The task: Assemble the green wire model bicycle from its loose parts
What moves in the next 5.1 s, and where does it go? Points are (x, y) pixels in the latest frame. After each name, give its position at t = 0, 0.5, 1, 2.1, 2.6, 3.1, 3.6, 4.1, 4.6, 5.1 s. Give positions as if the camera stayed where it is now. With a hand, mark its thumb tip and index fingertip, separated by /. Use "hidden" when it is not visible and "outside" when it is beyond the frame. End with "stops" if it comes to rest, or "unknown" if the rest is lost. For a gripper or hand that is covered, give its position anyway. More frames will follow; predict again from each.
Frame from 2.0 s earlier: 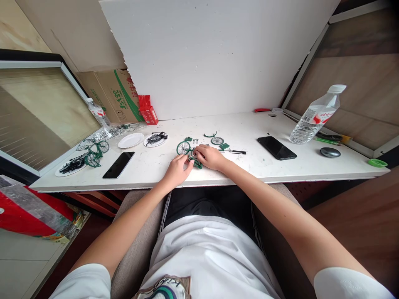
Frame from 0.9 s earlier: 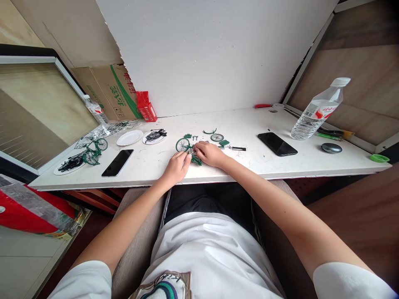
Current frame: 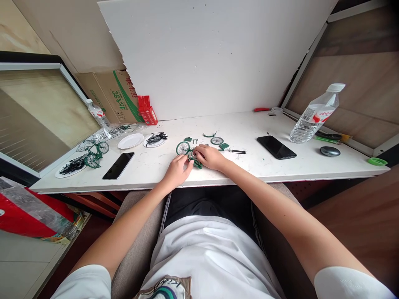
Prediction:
partly assembled green model bicycle: (190, 154) (189, 153) (188, 150) (185, 147) stops
left hand: (192, 161)/(189, 166) (192, 161)/(189, 166) (191, 158)/(191, 158) (189, 155)/(188, 153) (190, 156)/(186, 152) stops
right hand: (197, 153)/(195, 156) (197, 153)/(194, 156) (201, 149)/(194, 150) (195, 150)/(198, 150) (198, 147)/(197, 151) (202, 146)/(193, 147) (204, 149)/(192, 148) (203, 149)/(191, 148) stops

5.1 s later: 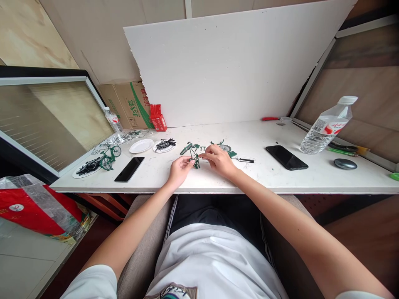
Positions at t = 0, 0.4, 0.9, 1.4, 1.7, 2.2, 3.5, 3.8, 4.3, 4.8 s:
right hand: (209, 156)/(199, 157) (203, 158)/(205, 162) (203, 157)/(208, 163) (203, 158)/(205, 159) (203, 158)/(204, 159) (199, 164)/(199, 163) (195, 165)/(198, 169) (197, 162)/(195, 166) (196, 163)/(200, 163) (196, 164)/(201, 164)

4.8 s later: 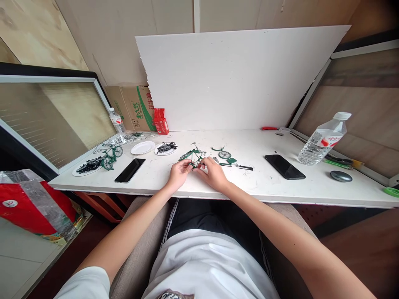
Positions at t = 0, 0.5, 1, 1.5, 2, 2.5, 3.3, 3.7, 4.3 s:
partly assembled green model bicycle: (193, 156) (195, 158) (196, 157) (197, 160) (200, 160) (202, 158) (203, 156) (199, 158) (191, 155)
right hand: (196, 169)/(202, 169) (199, 166)/(202, 167) (200, 168)/(199, 167) (197, 169)/(203, 166) (197, 167)/(201, 162) (200, 164)/(202, 163) (199, 161)/(203, 161) (198, 164)/(207, 162) (202, 160)/(199, 161)

